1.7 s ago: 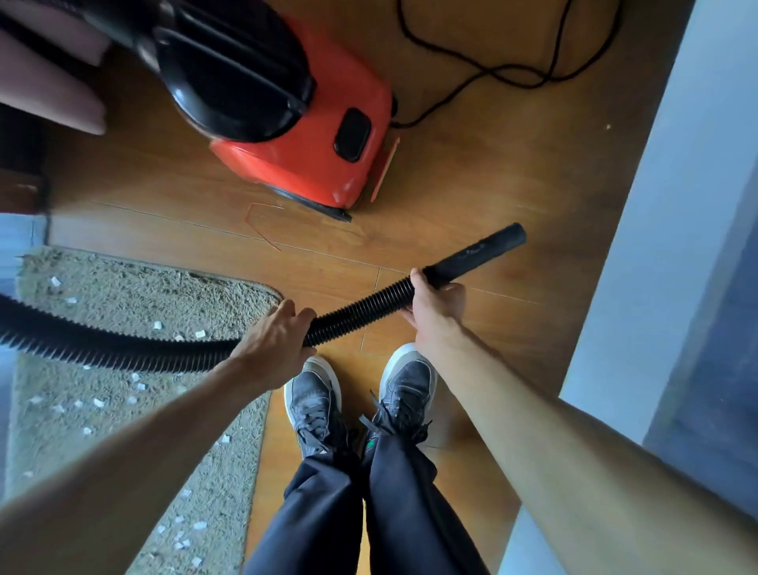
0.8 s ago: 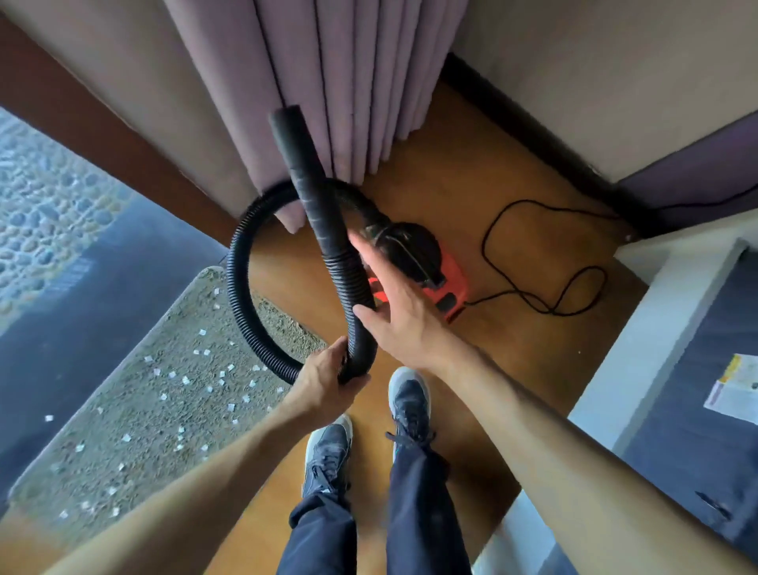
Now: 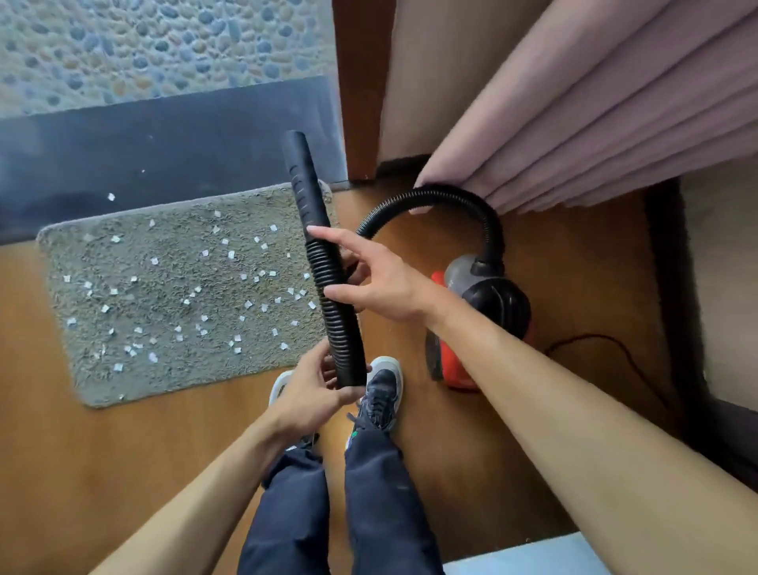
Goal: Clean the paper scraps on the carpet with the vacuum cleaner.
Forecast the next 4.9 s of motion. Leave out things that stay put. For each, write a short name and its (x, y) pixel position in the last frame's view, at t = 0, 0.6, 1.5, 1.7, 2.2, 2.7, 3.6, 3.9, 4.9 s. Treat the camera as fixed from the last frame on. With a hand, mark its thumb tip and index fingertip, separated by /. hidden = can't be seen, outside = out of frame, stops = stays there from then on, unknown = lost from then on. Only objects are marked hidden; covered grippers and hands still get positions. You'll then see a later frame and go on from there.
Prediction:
black ribbed vacuum cleaner hose: (340, 320) (319, 367) (343, 381) (343, 382) (351, 383) (341, 388) (299, 409) (290, 414) (271, 408)
left hand: (365, 396)/(357, 354) (335, 393)/(304, 335) (358, 393)/(342, 350) (359, 396)/(345, 353) (365, 396)/(354, 355) (359, 404)/(347, 362) (311, 426)/(290, 385) (296, 431)/(280, 391) (280, 419)/(259, 384)
right hand: (332, 290)/(314, 232) (293, 326)/(280, 305) (419, 365)/(424, 375) (452, 372)/(478, 385) (459, 358)/(493, 377) (376, 358)/(379, 350) (283, 379)/(274, 360) (269, 388)/(268, 372) (253, 380)/(254, 362)

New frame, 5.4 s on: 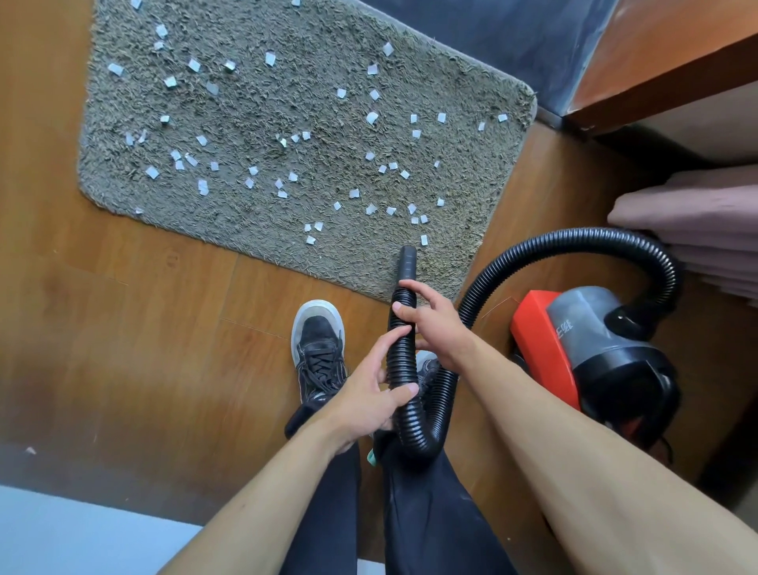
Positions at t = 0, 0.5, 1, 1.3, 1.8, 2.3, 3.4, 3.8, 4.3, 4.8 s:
black ribbed vacuum cleaner hose: (403, 359) (407, 344) (414, 328) (417, 330) (389, 324) (359, 326) (343, 324) (348, 337) (336, 352) (322, 341)
left hand: (418, 384)/(417, 327) (425, 365)/(425, 309) (429, 348)/(431, 291) (433, 350)/(436, 293) (404, 342)/(402, 288) (373, 348)/(365, 292) (357, 345)/(340, 288) (361, 359)/(343, 303) (349, 377)/(324, 321) (336, 364)/(308, 308)
right hand: (394, 307)/(395, 283) (400, 290)/(401, 263) (410, 273)/(414, 248) (413, 277)/(416, 251) (381, 269)/(381, 241) (343, 273)/(340, 245) (323, 271)/(320, 245) (328, 286)/(322, 261) (310, 306)/(302, 282) (292, 295)/(289, 269)

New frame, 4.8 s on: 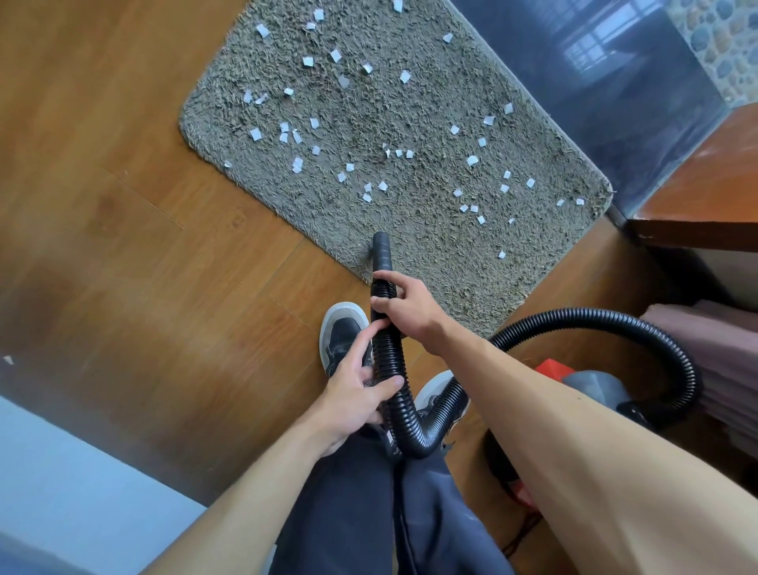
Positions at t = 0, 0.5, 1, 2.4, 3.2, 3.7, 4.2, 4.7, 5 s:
black ribbed vacuum cleaner hose: (388, 352) (380, 342) (412, 344) (474, 331) (473, 315) (458, 295) (437, 328) (392, 368) (383, 375)
left hand: (403, 379)/(392, 319) (390, 373)/(385, 308) (425, 369)/(433, 306) (492, 348)/(503, 299) (493, 329)/(501, 281) (478, 310)/(478, 260) (455, 346)/(454, 294) (406, 391)/(389, 334) (409, 401)/(373, 345)
right hand: (369, 299)/(368, 273) (366, 291)/(364, 269) (413, 289)/(415, 265) (481, 280)/(481, 257) (481, 266)/(482, 245) (461, 242)/(458, 219) (434, 277)/(426, 254) (375, 319)/(373, 293) (356, 331)/(346, 307)

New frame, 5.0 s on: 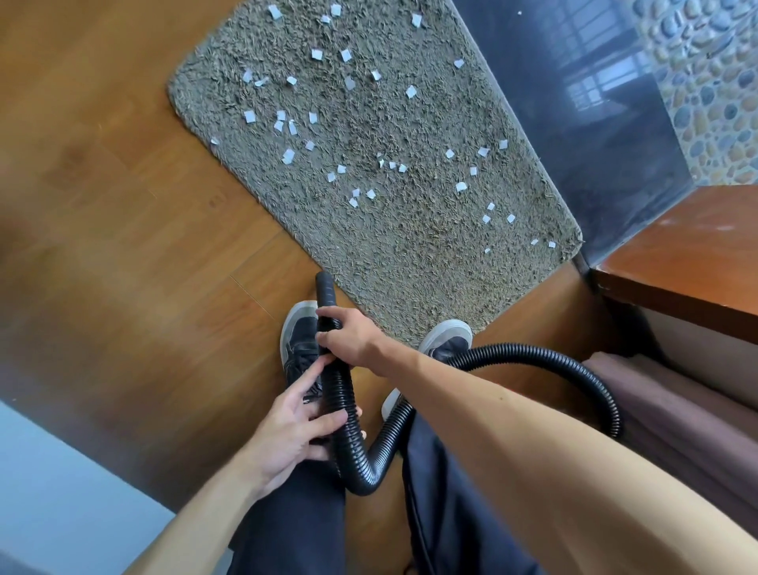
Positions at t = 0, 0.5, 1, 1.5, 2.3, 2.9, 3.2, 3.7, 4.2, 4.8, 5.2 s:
black ribbed vacuum cleaner hose: (339, 385) (354, 363) (348, 360) (369, 366) (452, 337) (470, 332) (454, 314) (458, 301) (481, 295) (465, 294) (481, 293)
left hand: (359, 420)/(335, 354) (370, 389)/(360, 329) (362, 387)/(352, 326) (382, 390)/(377, 335) (464, 360)/(484, 318) (489, 354)/(510, 318) (470, 335)/(495, 300) (471, 320)/(496, 284) (497, 311)/(525, 280) (479, 316)/(509, 279) (494, 312)/(522, 280)
right hand: (320, 336)/(314, 309) (339, 313)/(337, 288) (329, 309)/(327, 283) (355, 316)/(346, 289) (466, 293)/(469, 272) (486, 289)/(490, 266) (470, 266)/(473, 246) (476, 254)/(481, 235) (501, 255)/(509, 234) (478, 251)/(485, 230) (498, 253)/(511, 233)

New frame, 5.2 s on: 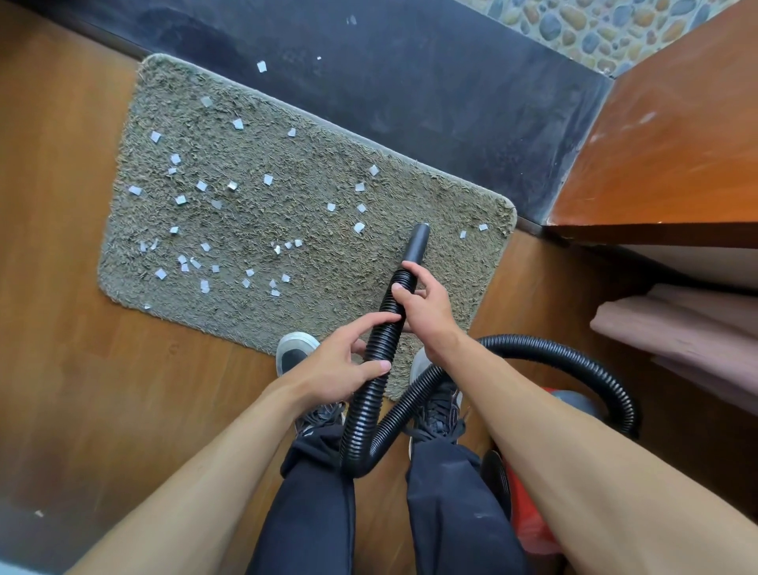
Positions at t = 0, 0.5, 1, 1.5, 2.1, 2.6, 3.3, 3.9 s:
black ribbed vacuum cleaner hose: (381, 341) (386, 343) (397, 342) (429, 333) (399, 337) (342, 356) (341, 325) (344, 309)
left hand: (388, 362)/(404, 315) (397, 362)/(413, 316) (406, 361)/(425, 316) (438, 350)/(463, 310) (408, 356)/(428, 314) (350, 381)/(352, 328) (346, 348)/(349, 296) (349, 331)/(353, 281)
right hand: (392, 288)/(397, 261) (400, 288)/(404, 261) (414, 290)/(421, 264) (454, 283)/(459, 262) (417, 284)/(421, 260) (337, 297)/(337, 271) (339, 267)/(339, 241) (343, 251)/(344, 225)

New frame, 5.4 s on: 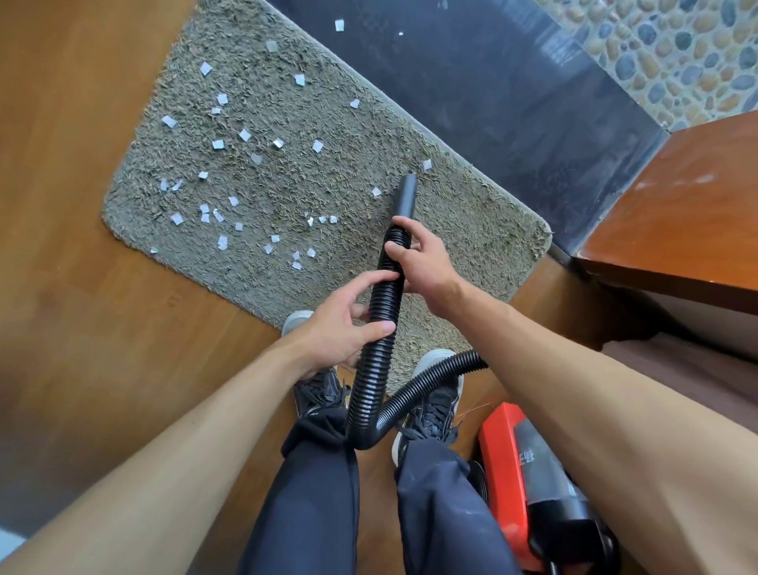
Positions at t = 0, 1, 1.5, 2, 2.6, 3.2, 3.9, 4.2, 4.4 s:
black ribbed vacuum cleaner hose: (383, 303) (386, 289) (386, 290) (390, 288) (374, 312) (402, 285) (371, 317) (361, 317) (371, 308)
left hand: (391, 325)/(402, 275) (392, 311)/(404, 263) (393, 312)/(406, 265) (396, 310)/(409, 263) (383, 335)/(392, 284) (410, 305)/(420, 257) (378, 338)/(383, 286) (369, 339)/(371, 287) (377, 330)/(381, 276)
right hand: (389, 244)/(390, 218) (391, 232)/(391, 205) (394, 234)/(396, 205) (397, 232)/(400, 205) (374, 253)/(374, 226) (408, 230)/(409, 204) (368, 259)/(366, 231) (356, 259)/(353, 234) (369, 249)/(366, 223)

